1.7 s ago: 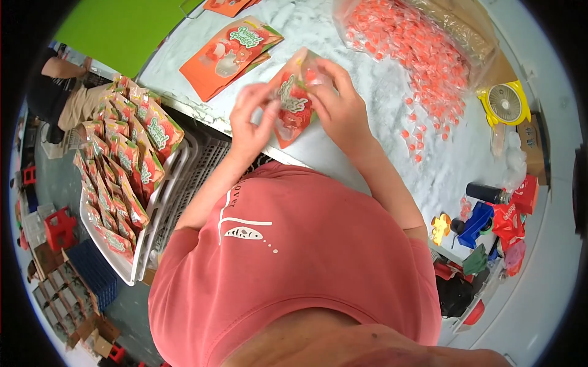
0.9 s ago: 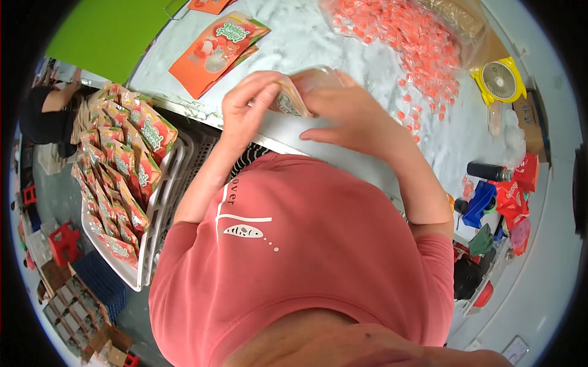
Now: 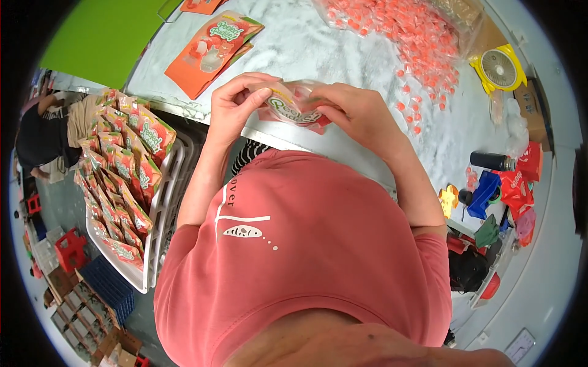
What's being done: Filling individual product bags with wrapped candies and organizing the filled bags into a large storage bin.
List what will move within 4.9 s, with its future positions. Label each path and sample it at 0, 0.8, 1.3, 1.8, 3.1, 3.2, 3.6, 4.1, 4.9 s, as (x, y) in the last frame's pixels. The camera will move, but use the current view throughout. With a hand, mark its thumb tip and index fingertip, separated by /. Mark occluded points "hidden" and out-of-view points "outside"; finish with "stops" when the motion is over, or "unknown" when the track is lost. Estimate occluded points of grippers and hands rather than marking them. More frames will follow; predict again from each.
orange candy pouch: (294, 104) (302, 117) (306, 126) (315, 106) (284, 94) (282, 97) (103, 176) (97, 240) (113, 216)
left hand: (267, 93)/(271, 82) (293, 106)/(298, 101) (303, 108)/(306, 106) (277, 93)/(283, 94) (238, 83)/(247, 84) (242, 81)/(253, 84) (69, 193)/(74, 181) (76, 239)/(78, 237) (96, 211)/(96, 210)
right hand: (322, 109)/(315, 99) (324, 107)/(324, 101) (316, 113)/(323, 109) (339, 98)/(337, 99) (317, 112)/(315, 102) (312, 117)/(312, 108) (293, 112)/(286, 105) (294, 113)/(288, 112) (300, 107)/(296, 110)

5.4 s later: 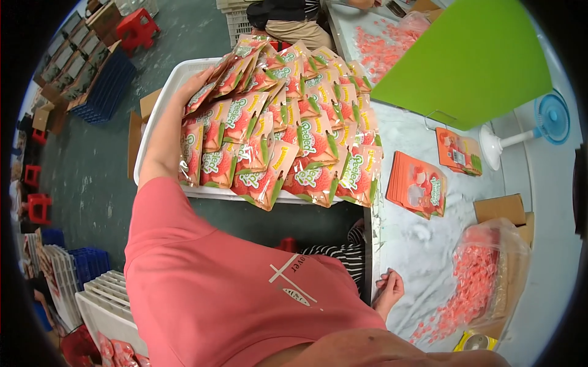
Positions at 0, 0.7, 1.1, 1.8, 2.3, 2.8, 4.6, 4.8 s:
orange candy pouch: (206, 90) (206, 92) (195, 96) hidden hidden hidden hidden hidden
orange candy pouch: (419, 185) (419, 185) (419, 185) (419, 185) (419, 185) (415, 174) (397, 267) (394, 269)
left hand: (213, 68)/(214, 70) (208, 65)/(206, 63) (189, 81)/(192, 77) (197, 75)/(207, 81) (351, 88)/(366, 68) (419, 200)/(433, 175) (398, 297)/(394, 293) (390, 299)/(386, 295)
right hand: (394, 273)/(390, 270) (392, 273)/(388, 270) (388, 273)/(385, 269) (389, 280)/(384, 275) (393, 311)/(406, 308) (390, 308)/(404, 307) (394, 301)/(398, 301) (389, 295)/(387, 292)

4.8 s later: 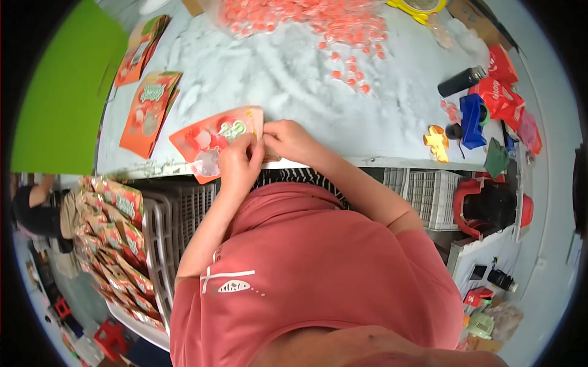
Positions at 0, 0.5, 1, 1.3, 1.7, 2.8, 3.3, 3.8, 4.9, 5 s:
orange candy pouch: (219, 139) (228, 118) (239, 124) (272, 122) (269, 159) (223, 179) (218, 169) (219, 174) (221, 181) (222, 179)
left hand: (259, 141)/(253, 146) (267, 141)/(262, 144) (281, 155)/(280, 152) (303, 163)/(298, 155) (292, 174)/(292, 140) (214, 182)/(214, 172) (209, 176)/(209, 166) (205, 177)/(202, 173) (210, 184)/(207, 175) (210, 185)/(208, 176)
right hand: (262, 137)/(261, 137) (266, 132)/(255, 124) (259, 146)/(252, 135) (278, 145)/(269, 128) (285, 181)/(276, 159) (327, 47)/(334, 33) (329, 69)/(332, 49) (295, 50)/(296, 30) (273, 79)/(270, 60) (257, 74)/(258, 55)

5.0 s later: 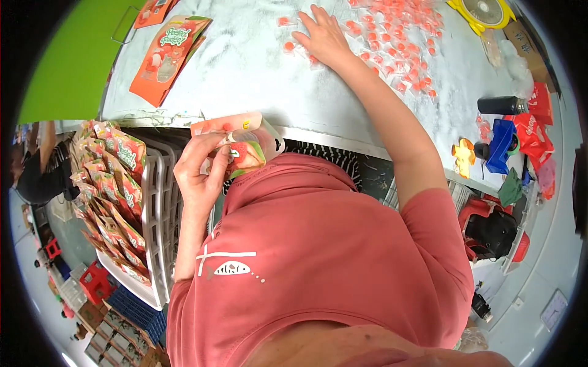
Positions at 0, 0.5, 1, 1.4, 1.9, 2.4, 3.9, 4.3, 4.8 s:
orange candy pouch: (238, 144) (228, 155) (238, 156) (239, 162) (241, 164) (254, 164) (259, 167) (254, 168) (269, 163)
handful of wrapped red candies: (298, 39) (250, 64) (250, 64) (247, 60) (235, 61) (235, 61) (235, 61) (222, 64) (230, 62)
left hand: (224, 148)/(223, 138) (215, 155)/(213, 146) (227, 156)/(227, 145) (231, 162)/(230, 151) (231, 165)/(230, 154) (242, 165)/(243, 153) (247, 168)/(248, 156) (240, 169)/(242, 156) (255, 162)/(257, 149)
right hand: (295, 35)/(299, 16) (287, 42)/(280, 29) (285, 64)/(285, 44) (265, 54)/(266, 37) (272, 66)/(271, 56) (334, 32)/(335, 20) (266, 82)/(273, 51) (231, 74)/(234, 45) (347, 57)/(358, 42)

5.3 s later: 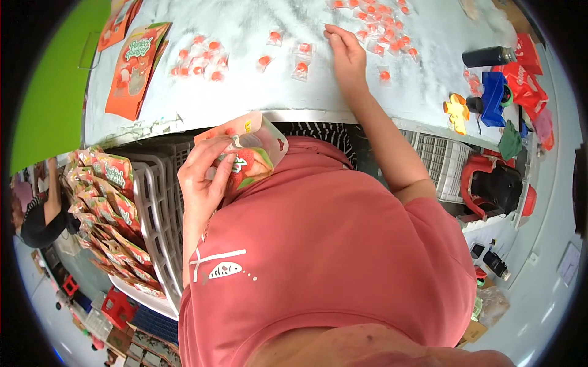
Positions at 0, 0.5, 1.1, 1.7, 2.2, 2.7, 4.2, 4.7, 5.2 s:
orange candy pouch: (245, 155) (254, 157) (256, 154) (257, 152) (217, 150) (189, 142) (222, 91) stops
handful of wrapped red candies: hidden hidden hidden hidden (229, 61) (218, 58) (237, 44) (234, 40) hidden
left hand: (231, 156)/(231, 142) (239, 157)/(240, 142) (237, 154)/(239, 139) (238, 152)/(240, 136) (199, 156)/(197, 144) (176, 152)/(167, 142) (210, 83)/(205, 76) (217, 80)/(211, 70) (216, 82)/(211, 71)
right hand: (332, 39)/(326, 28) (240, 60)/(239, 42) (346, 45)/(349, 31) (357, 63)/(355, 45) (272, 79)/(274, 39) (219, 79)/(209, 53) (225, 25)/(233, 33) (219, 26)/(226, 30) (215, 28)/(212, 25)

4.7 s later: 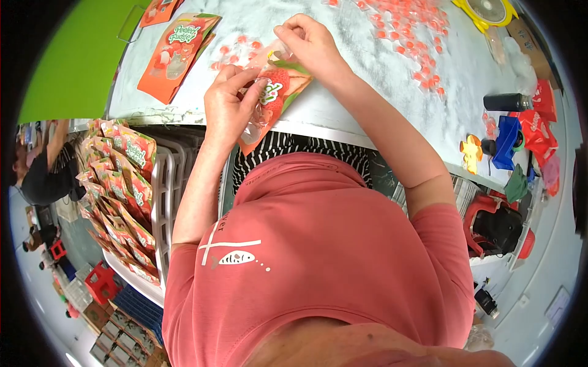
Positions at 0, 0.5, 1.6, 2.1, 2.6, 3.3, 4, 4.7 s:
orange candy pouch: (271, 95) (270, 96) (184, 127) (202, 109) (268, 68) (280, 64) (279, 57) (276, 92)
handful of wrapped red candies: (236, 52) (236, 52) (231, 56) (285, 25) (298, 3) (316, 31) (289, 33) hidden
left hand: (263, 83)/(258, 73) (262, 86)/(258, 74) (174, 149)/(163, 140) (188, 116)/(185, 108) (255, 54)/(252, 43) (268, 54)/(266, 44) (263, 53)/(261, 43) (259, 65)/(265, 59)
right hand: (274, 32)/(279, 38) (271, 34)/(267, 29) (222, 77)/(215, 59) (270, 5)/(266, 13) outside outside outside (303, 98)/(295, 87)

